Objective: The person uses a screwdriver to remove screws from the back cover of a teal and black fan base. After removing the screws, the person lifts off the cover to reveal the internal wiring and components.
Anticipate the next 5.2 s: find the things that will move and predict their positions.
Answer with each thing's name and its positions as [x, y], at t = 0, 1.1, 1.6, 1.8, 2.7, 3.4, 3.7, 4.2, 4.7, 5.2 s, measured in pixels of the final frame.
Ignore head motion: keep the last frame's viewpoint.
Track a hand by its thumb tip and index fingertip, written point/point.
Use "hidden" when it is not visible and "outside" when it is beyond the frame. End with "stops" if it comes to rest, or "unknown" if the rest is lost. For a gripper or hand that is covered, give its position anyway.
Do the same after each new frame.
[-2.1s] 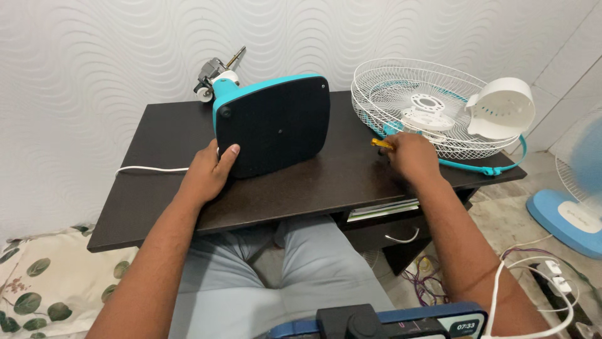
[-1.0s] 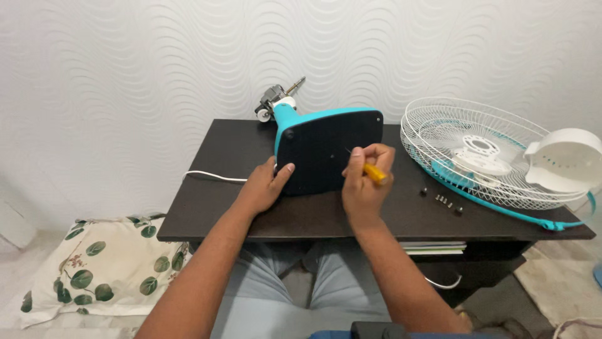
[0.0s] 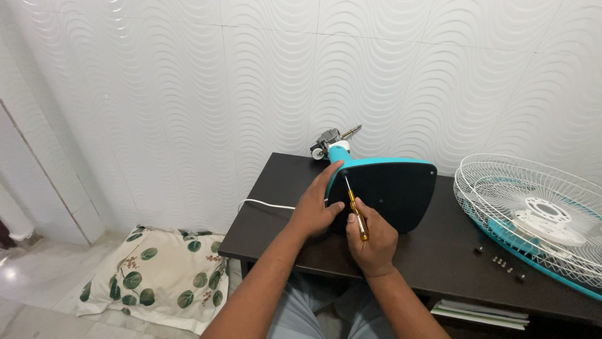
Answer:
yellow-handled screwdriver: [357, 210] [348, 206] [352, 206] [347, 206] [340, 198] [347, 204] stops
left hand: [343, 206]/[339, 160] [345, 189]/[338, 165] stops
right hand: [352, 213]/[357, 201] [343, 199]/[346, 201] [347, 201]/[348, 205] [342, 200]/[346, 199] [337, 199]/[341, 192] [340, 200]/[348, 206] [338, 201]/[349, 202] [343, 203]/[351, 201] [341, 202]/[347, 199] [339, 205]/[343, 194]

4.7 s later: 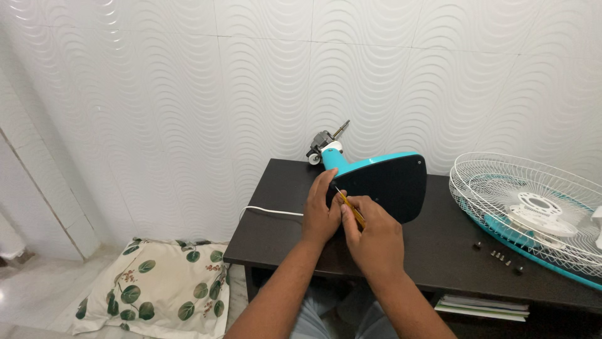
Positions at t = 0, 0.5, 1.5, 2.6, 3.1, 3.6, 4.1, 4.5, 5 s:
yellow-handled screwdriver: [350, 206] [350, 207] [349, 208] [349, 209] [348, 207] [349, 208] [358, 170] [356, 166] [355, 163]
right hand: [344, 205]/[351, 201] [344, 207]/[347, 196] [342, 209]/[345, 199] [343, 213]/[344, 202] [341, 208]/[350, 197] [340, 208]/[342, 201] [329, 186]/[341, 184] [331, 186]/[339, 180] [334, 189]/[339, 180]

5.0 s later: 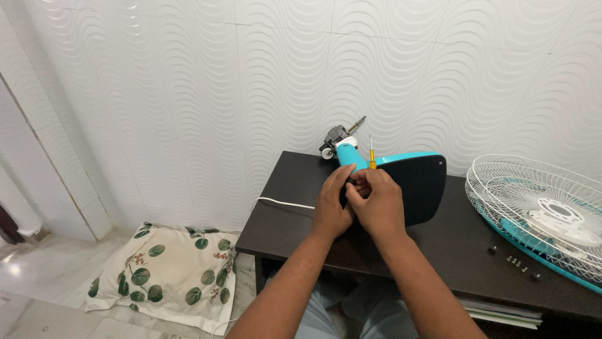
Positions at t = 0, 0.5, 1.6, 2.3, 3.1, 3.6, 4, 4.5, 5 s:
yellow-handled screwdriver: [373, 160] [369, 161] [408, 210] [433, 227] [430, 228] [461, 231] [553, 256] [572, 254] [558, 250]
black rubber foot with screw: [352, 183] hidden [393, 233] hidden hidden hidden [529, 278] [544, 283] [537, 276]
right hand: [349, 186]/[355, 176] [350, 185]/[354, 179] [390, 237]/[393, 226] [419, 250]/[419, 245] [417, 248]/[418, 245] [446, 255]/[447, 248] [534, 283]/[534, 269] [552, 285]/[554, 278] [540, 280]/[540, 271]

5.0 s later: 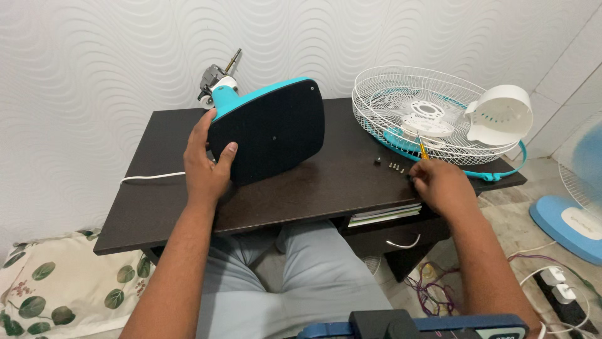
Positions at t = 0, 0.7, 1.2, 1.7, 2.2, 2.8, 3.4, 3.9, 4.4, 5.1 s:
teal and black fan base: [268, 129] [265, 138] [264, 143] [270, 142] [268, 145] [266, 123] [272, 128] [224, 134] [216, 148] [265, 143]
yellow-handled screwdriver: [423, 152] [362, 155] [325, 151] [322, 161] [321, 168] [359, 157] [349, 176] [344, 177] [338, 177] [340, 169]
left hand: [237, 143]/[214, 111] [223, 146]/[207, 117] [216, 143]/[206, 113] [257, 108]/[229, 83] [312, 113]/[287, 108] [335, 118]/[321, 120] [346, 139]/[333, 134] [256, 143]/[168, 150] [239, 149]/[156, 168] [226, 155]/[218, 156]
right hand: [414, 182]/[413, 174] [335, 164]/[351, 141] [306, 150]/[316, 142] [306, 151]/[317, 162] [303, 156]/[308, 163] [355, 150]/[356, 149] [347, 166]/[343, 171] [345, 170]/[339, 171] [335, 171]/[331, 172] [340, 167]/[335, 160]

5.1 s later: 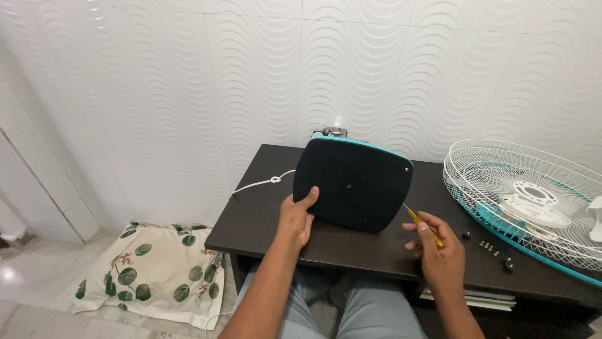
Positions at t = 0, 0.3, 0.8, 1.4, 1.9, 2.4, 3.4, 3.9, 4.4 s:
teal and black fan base: [351, 184] [347, 178] [346, 175] [310, 168] [307, 165] [334, 191] [351, 182] [360, 180] [360, 177]
yellow-handled screwdriver: [422, 225] [420, 232] [428, 240] [412, 236] [410, 238] [419, 242] [422, 239] [421, 233] [419, 231]
left hand: [316, 186]/[306, 185] [309, 172]/[307, 166] [314, 155]/[308, 147] [266, 151]/[289, 149] [264, 151]/[281, 147] [299, 165]/[302, 159] [346, 161]/[327, 150] [348, 182]/[334, 156] [349, 204]/[344, 188]
right hand: [423, 224]/[418, 215] [423, 229]/[416, 221] [439, 232]/[422, 232] [420, 234]/[407, 230] [419, 234]/[407, 231] [420, 236]/[413, 233] [418, 236]/[414, 230] [416, 231]/[413, 224] [415, 229]/[413, 222]

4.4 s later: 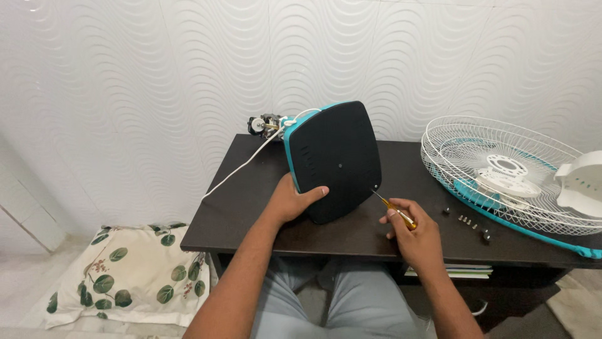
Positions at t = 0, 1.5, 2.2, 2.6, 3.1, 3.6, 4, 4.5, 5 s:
left hand: [325, 190]/[319, 174] [317, 188]/[316, 176] [317, 189]/[316, 176] [318, 189]/[315, 178] [317, 189]/[316, 178] [315, 192]/[314, 177] stops

